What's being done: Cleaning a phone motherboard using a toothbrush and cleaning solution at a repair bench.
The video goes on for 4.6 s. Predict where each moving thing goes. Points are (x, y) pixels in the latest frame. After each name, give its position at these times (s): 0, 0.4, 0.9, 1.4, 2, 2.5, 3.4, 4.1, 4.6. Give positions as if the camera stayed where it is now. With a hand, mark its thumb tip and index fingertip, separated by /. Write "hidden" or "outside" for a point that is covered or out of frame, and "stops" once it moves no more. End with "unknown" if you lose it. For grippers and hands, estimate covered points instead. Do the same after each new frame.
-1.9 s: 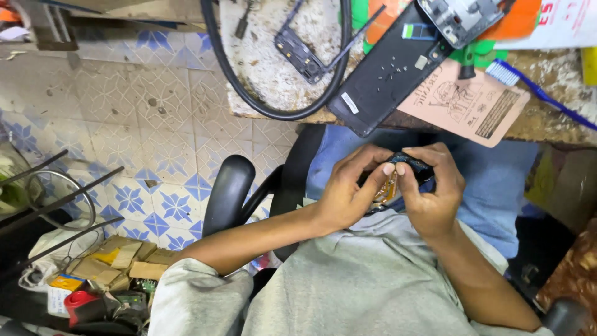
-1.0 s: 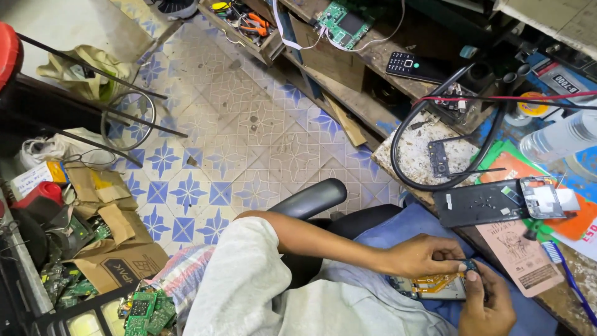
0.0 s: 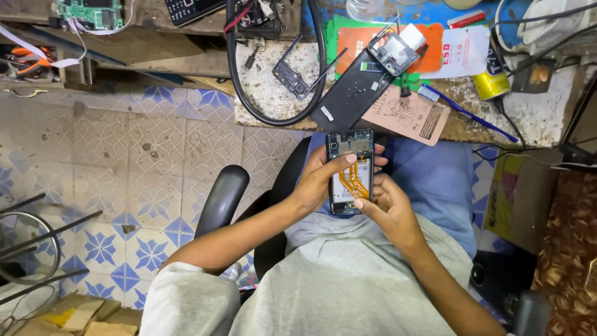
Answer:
opened smartphone with orange flex cables: (351, 172) (351, 174) (351, 176) (347, 178) (353, 179) (354, 177) (355, 182) (356, 186) (354, 191)
blue toothbrush: (467, 114) (467, 114) (467, 114) (467, 114) (467, 114) (467, 114) (438, 116) stops
clear plastic bottle with white cap: (365, 7) (365, 7) (365, 7) (365, 7) (365, 7) (365, 7) (365, 7) (365, 7) (394, 53)
left hand: (361, 158)/(373, 138) (350, 144)/(358, 142) (352, 150)/(369, 140) (347, 154)/(364, 139) (355, 163)/(363, 152) (354, 182)/(363, 156) (359, 178)/(377, 156) (358, 187)/(379, 161) (355, 194)/(379, 169)
right hand: (359, 200)/(363, 180) (368, 174)/(375, 164) (356, 170)/(361, 166) (350, 178)/(354, 170) (356, 175)/(361, 174) (367, 170)/(371, 161) (427, 114)/(420, 110) (376, 48)/(411, 1) unknown

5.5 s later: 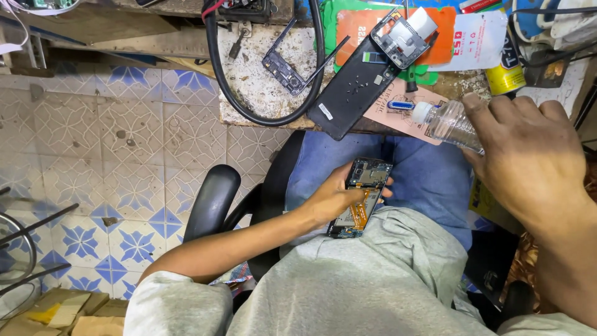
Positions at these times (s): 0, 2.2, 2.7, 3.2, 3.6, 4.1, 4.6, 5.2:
opened smartphone with orange flex cables: (359, 198) (363, 189) (368, 191) (366, 185) stops
blue toothbrush: (438, 108) (438, 108) (445, 110) (472, 143) (430, 192) (401, 202) stops
left hand: (364, 197)/(383, 175) (368, 176)/(387, 165) (374, 183)/(392, 166) (368, 184)/(391, 161) (368, 187)/(383, 157) (375, 190)/(377, 145) (374, 188)/(376, 144) (374, 189)/(379, 148)
right hand: (467, 154)/(471, 98) (441, 57)/(461, 24) (447, 98)/(461, 89) (459, 135)/(471, 132) (427, 193)/(418, 169) (402, 205)/(394, 183) stops

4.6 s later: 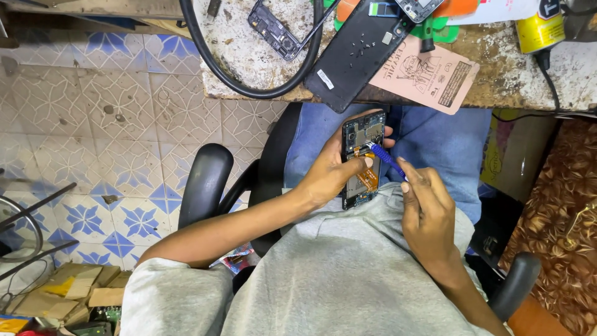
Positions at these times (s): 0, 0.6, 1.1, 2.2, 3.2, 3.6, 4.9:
left hand: (375, 165)/(378, 115) (376, 167)/(381, 120) (378, 167)/(384, 124) (369, 164)/(384, 125) (369, 150)/(379, 122) stops

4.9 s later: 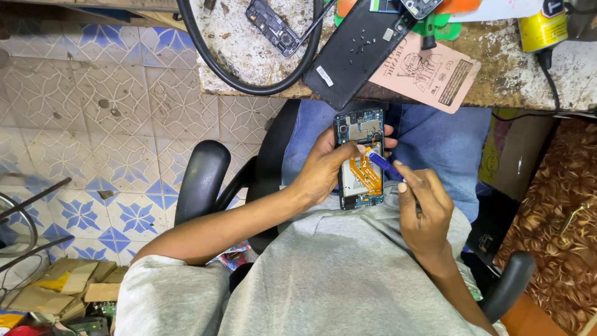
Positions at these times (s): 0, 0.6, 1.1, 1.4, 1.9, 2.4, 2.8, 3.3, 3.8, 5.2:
opened smartphone with orange flex cables: (360, 159) (359, 158) (361, 159) (360, 159) (359, 159) (362, 158) (374, 168) (375, 169) (374, 168) (366, 166)
blue toothbrush: (401, 180) (400, 180) (398, 183) (403, 178) (406, 175) (408, 183) (436, 187) (434, 185) (434, 187) (403, 180)
left hand: (368, 149)/(378, 121) (368, 150)/(378, 122) (369, 148)/(379, 121) (368, 150)/(379, 122) (368, 150)/(378, 123) (373, 156)/(385, 127) (378, 163)/(394, 129) (377, 159)/(394, 133) (377, 159)/(393, 134) (368, 163)/(387, 121)
right hand: (405, 180)/(395, 162) (403, 180)/(393, 163) (400, 183)/(388, 165) (407, 180)/(397, 162) (410, 178)/(401, 160) (410, 185)/(399, 167) (433, 190)/(430, 181) (432, 189)/(431, 176) (431, 190)/(431, 176) (405, 187)/(411, 184)

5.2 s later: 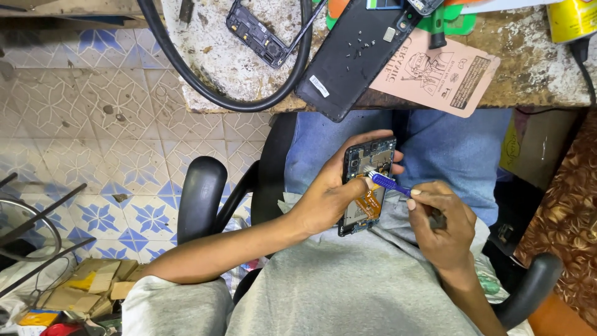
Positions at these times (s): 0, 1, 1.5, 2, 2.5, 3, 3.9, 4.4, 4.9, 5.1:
opened smartphone with orange flex cables: (367, 186) (364, 178) (362, 179) (362, 179) (363, 178) (362, 174) (360, 174) stops
left hand: (369, 183)/(389, 135) (368, 176)/(384, 130) (368, 174)/(381, 128) (371, 173)/(382, 130) (369, 174)/(382, 129) (368, 173)/(379, 128) (367, 171)/(373, 127) (366, 175)/(374, 125) (364, 176)/(373, 123) (363, 173)/(369, 123)
right hand: (412, 200)/(419, 197) (407, 202)/(410, 194) (407, 196)/(410, 195) (409, 194)/(412, 193) (413, 195)/(417, 194) (402, 205)/(405, 194) (406, 197)/(408, 190) (405, 194)/(404, 191) (402, 193)/(399, 192) (411, 190)/(407, 189)

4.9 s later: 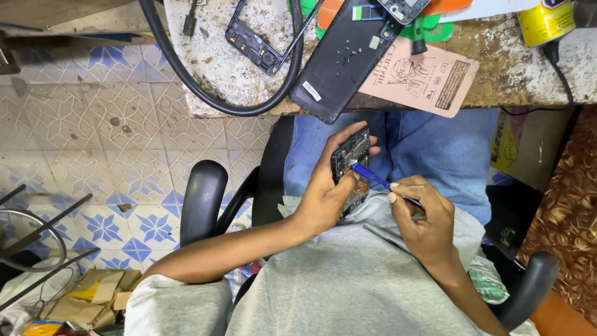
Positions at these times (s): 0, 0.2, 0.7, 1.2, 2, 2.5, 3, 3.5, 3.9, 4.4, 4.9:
opened smartphone with orange flex cables: (351, 173) (349, 173) (349, 173) (350, 173) (349, 172) (349, 173) (348, 173) (350, 175) (350, 174) (357, 183) (361, 194)
blue toothbrush: (392, 188) (395, 182) (391, 183) (392, 187) (393, 179) (388, 186) (395, 179) (393, 184) (396, 185) (427, 188) (436, 186)
left hand: (355, 174)/(361, 123) (354, 171)/(357, 124) (354, 171)/(359, 121) (355, 173)/(362, 122) (354, 172)/(359, 122) (356, 174)/(361, 122) (354, 171)/(359, 122) (355, 175)/(361, 123) (355, 173)/(360, 122) (364, 188)/(374, 129) (365, 193)/(388, 148)
right hand: (393, 191)/(390, 189) (401, 188)/(398, 187) (395, 187)/(395, 186) (395, 191)/(392, 189) (399, 183)/(396, 183) (397, 188)/(395, 184) (401, 183)/(399, 181) (398, 188)/(396, 187) (401, 190)/(398, 189) (426, 191)/(433, 188) (438, 190)/(449, 188)

